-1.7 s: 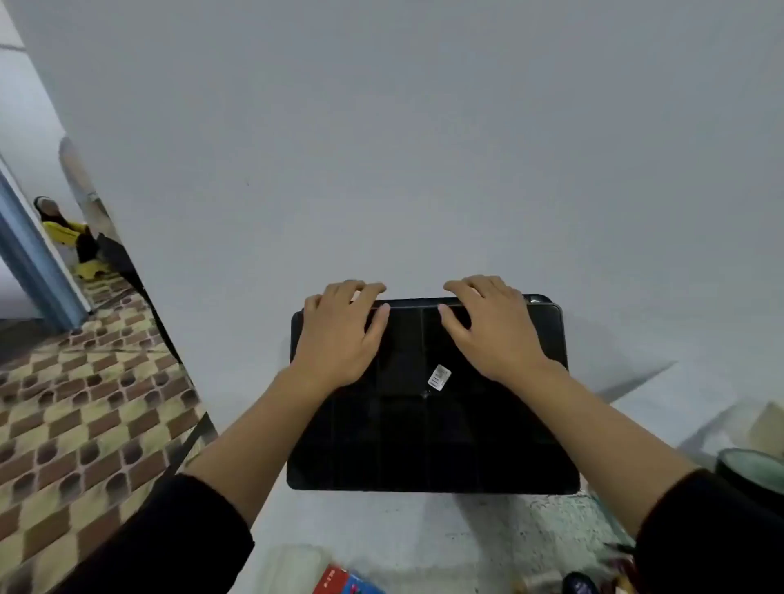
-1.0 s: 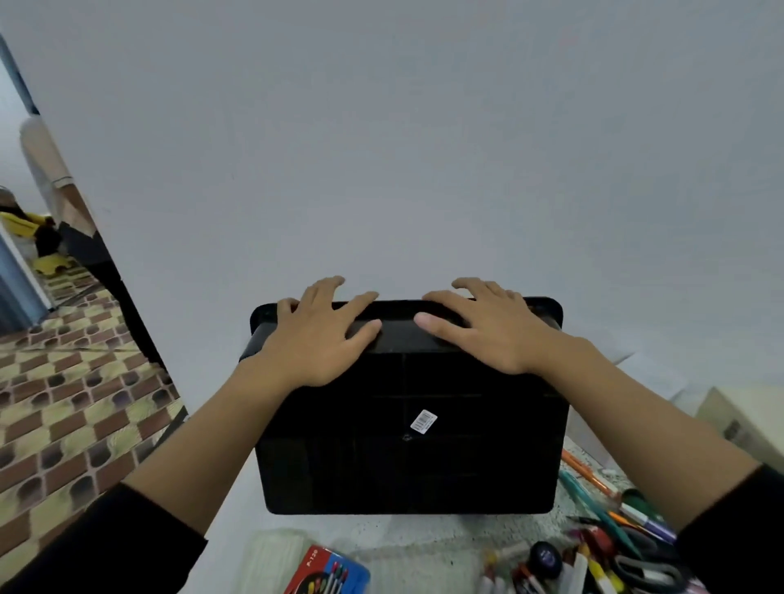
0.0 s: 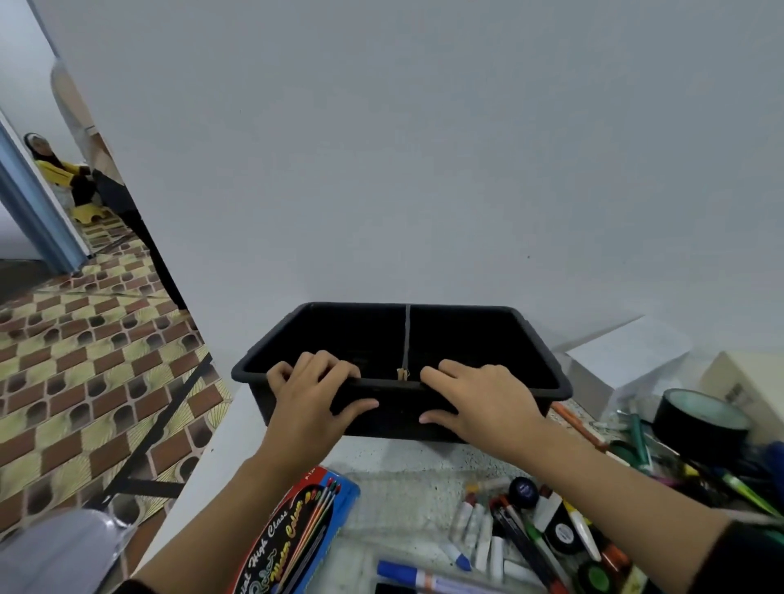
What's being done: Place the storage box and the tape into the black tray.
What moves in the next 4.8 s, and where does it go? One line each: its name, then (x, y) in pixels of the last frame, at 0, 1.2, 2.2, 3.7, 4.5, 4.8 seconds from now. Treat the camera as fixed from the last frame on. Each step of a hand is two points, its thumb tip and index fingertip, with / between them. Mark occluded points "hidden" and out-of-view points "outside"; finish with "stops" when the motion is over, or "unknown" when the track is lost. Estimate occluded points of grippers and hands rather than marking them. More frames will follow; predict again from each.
black divided tray: (402, 365) (391, 375) (378, 377) stops
red-capped white marker: hidden outside outside (569, 519) (591, 500) (587, 498)
black-capped white marker: hidden outside outside (601, 505) (632, 495) (639, 486)
left hand: (375, 397)/(356, 381) (351, 441)/(354, 425) outside (589, 469)/(596, 471) (615, 453)/(624, 456) (650, 371)/(642, 362)
right hand: (418, 424)/(429, 385) (414, 432)/(414, 434) outside (633, 499)/(614, 500) (703, 490)/(678, 482) (696, 409)/(682, 413)

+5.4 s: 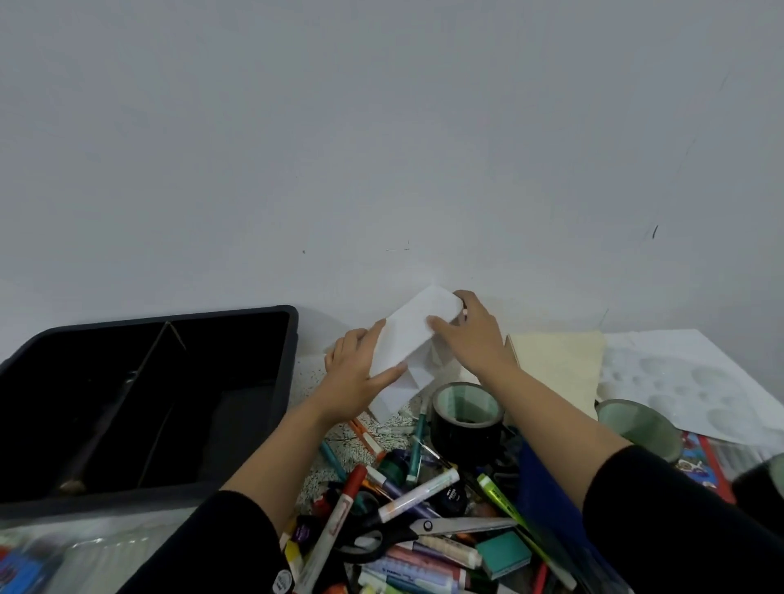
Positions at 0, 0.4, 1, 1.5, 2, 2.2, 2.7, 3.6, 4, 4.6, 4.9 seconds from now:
white compartment organizer: (414, 345) (381, 331) (369, 342) (356, 337) stops
yellow compartment organizer: (557, 370) (557, 370) (557, 370) (557, 370) (547, 382) (537, 371) (493, 330) (468, 339) (462, 342) stops
black tape roll: (466, 420) (466, 420) (466, 420) (466, 420) (466, 420) (466, 420) (466, 420) (466, 420) (482, 432) (504, 398) (339, 386)
black tape roll: (639, 432) (639, 432) (639, 432) (639, 432) (639, 432) (639, 432) (639, 432) (639, 432) (639, 432) (632, 418) (442, 375)
left hand: (403, 360)/(385, 317) (356, 382)/(348, 323) (349, 391)/(355, 345) (450, 367)/(453, 366) (544, 371)/(517, 349) (526, 357)/(512, 366) (469, 344)/(476, 366) (440, 422)/(446, 386) (454, 409)/(470, 420) (459, 362)/(495, 368) (281, 366)/(318, 360)
right hand: (431, 317)/(445, 298) (359, 324)/(378, 271) (387, 295)/(377, 274) (544, 349)/(553, 322) (556, 336)/(586, 335) (557, 319)/(565, 316) (477, 331)/(472, 304) (482, 374)/(486, 343) (565, 391)/(560, 384) (632, 435)/(631, 425) (444, 385)/(444, 378)

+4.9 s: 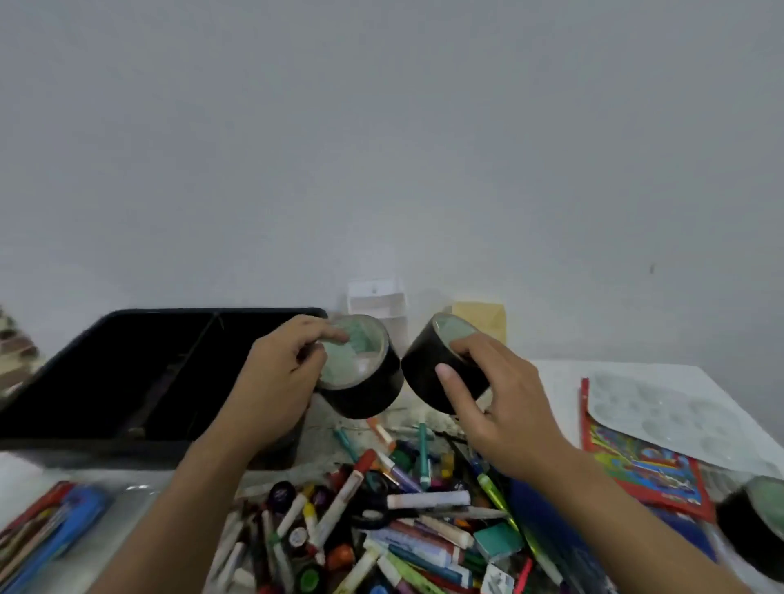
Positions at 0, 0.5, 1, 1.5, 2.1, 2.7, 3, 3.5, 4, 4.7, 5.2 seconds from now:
black tape roll: (359, 365) (60, 388) (89, 416) (74, 418) (103, 409) (107, 413) (104, 416) (79, 420) stops
black tape roll: (443, 361) (139, 357) (116, 396) (100, 415) (139, 370) (132, 419) (133, 417) (109, 423) (126, 421) stops
black tape roll: hidden hidden hidden hidden hidden hidden hidden hidden outside outside (588, 536)
black tape roll: (755, 524) (755, 524) (755, 524) (755, 524) (755, 524) (755, 524) (755, 524) (755, 524) (755, 524) (755, 524) (736, 501)
left hand: (315, 344)/(345, 341) outside/(33, 360) (36, 398)/(78, 389) (45, 426)/(44, 445) (81, 421)/(73, 425) (86, 420)/(77, 426) (83, 416)/(60, 442) (56, 399)/(35, 433) (252, 415)/(231, 442) outside (577, 483)/(607, 501)
right hand: (443, 363)/(444, 361) (112, 383)/(129, 369) (81, 424)/(103, 429) (26, 446)/(84, 451) (90, 373)/(111, 382) (91, 438)/(105, 446) (84, 422)/(99, 439) (59, 400)/(80, 413) (294, 413)/(290, 415) (621, 515)/(610, 508) (721, 503)/(735, 474)

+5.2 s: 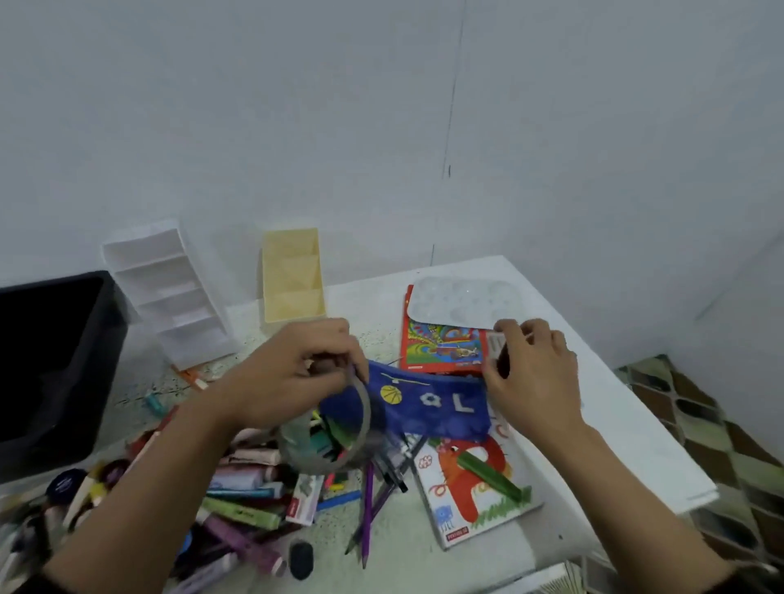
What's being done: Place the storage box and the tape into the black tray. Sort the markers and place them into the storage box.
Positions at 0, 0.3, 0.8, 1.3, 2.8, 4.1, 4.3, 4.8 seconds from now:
black tape roll: (325, 419) (427, 379) (166, 310) outside outside outside stops
black tape roll: (512, 355) (535, 350) (305, 295) outside outside outside stops
left hand: (343, 377)/(365, 384) (416, 341)/(434, 340) (148, 288)/(175, 260) outside outside outside outside outside
right hand: (491, 360)/(501, 334) (496, 364)/(508, 343) (310, 329)/(287, 316) outside outside outside outside outside

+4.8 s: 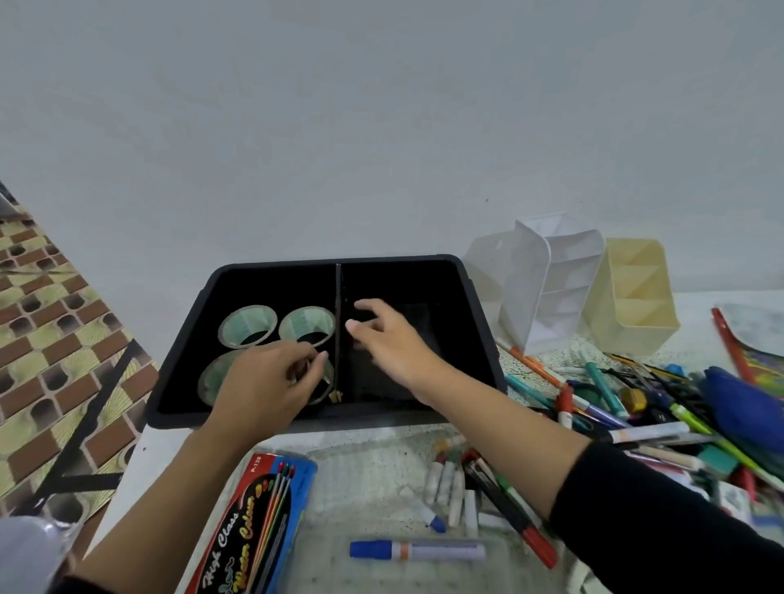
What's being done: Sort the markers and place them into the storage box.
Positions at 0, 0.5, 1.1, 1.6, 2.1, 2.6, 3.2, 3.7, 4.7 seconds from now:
orange marker: (534, 366) (534, 366) (537, 373) (540, 378) (563, 335) (568, 315) (560, 300) (542, 300) (539, 299)
teal marker: (605, 389) (605, 389) (605, 389) (605, 389) (605, 389) (598, 365) (607, 306) (569, 300) (542, 301)
left hand: (325, 356)/(308, 378) (547, 339)/(543, 347) (538, 379)/(556, 371) (543, 377)/(547, 371) (580, 333)/(584, 326) (587, 316)/(583, 307) (578, 311)/(573, 292) (555, 316)/(550, 292) (548, 301)/(535, 275)
right hand: (347, 320)/(349, 303) (634, 281)/(644, 259) (583, 271)/(565, 281) (566, 284)/(557, 288) (587, 303)/(583, 290) (593, 369)/(598, 354) (608, 305)/(604, 309) (562, 304)/(553, 294) (553, 304)/(537, 297)

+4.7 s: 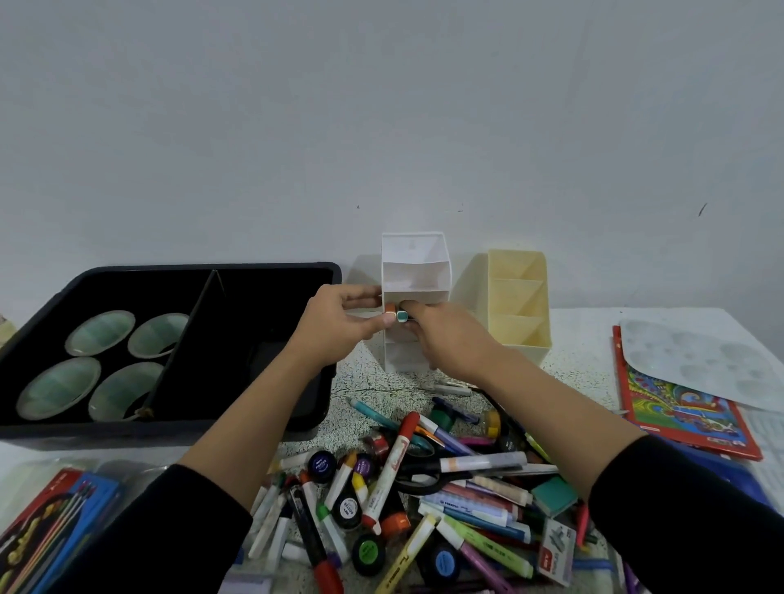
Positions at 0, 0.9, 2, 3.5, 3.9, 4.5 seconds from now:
red-capped white marker: (391, 468) (391, 468) (440, 389) (495, 299) (503, 302) (503, 302)
black-capped white marker: (473, 463) (473, 463) (527, 369) (510, 295) stops
left hand: (393, 316)/(388, 288) (368, 363)/(377, 350) (450, 368)/(449, 366) (490, 308)/(495, 292) (498, 340)/(499, 317) (511, 413)/(504, 409)
right hand: (412, 318)/(400, 310) (434, 348)/(423, 325) (540, 384)/(531, 389) (525, 302)/(501, 286) (563, 321)/(543, 315) (525, 388)/(519, 382)

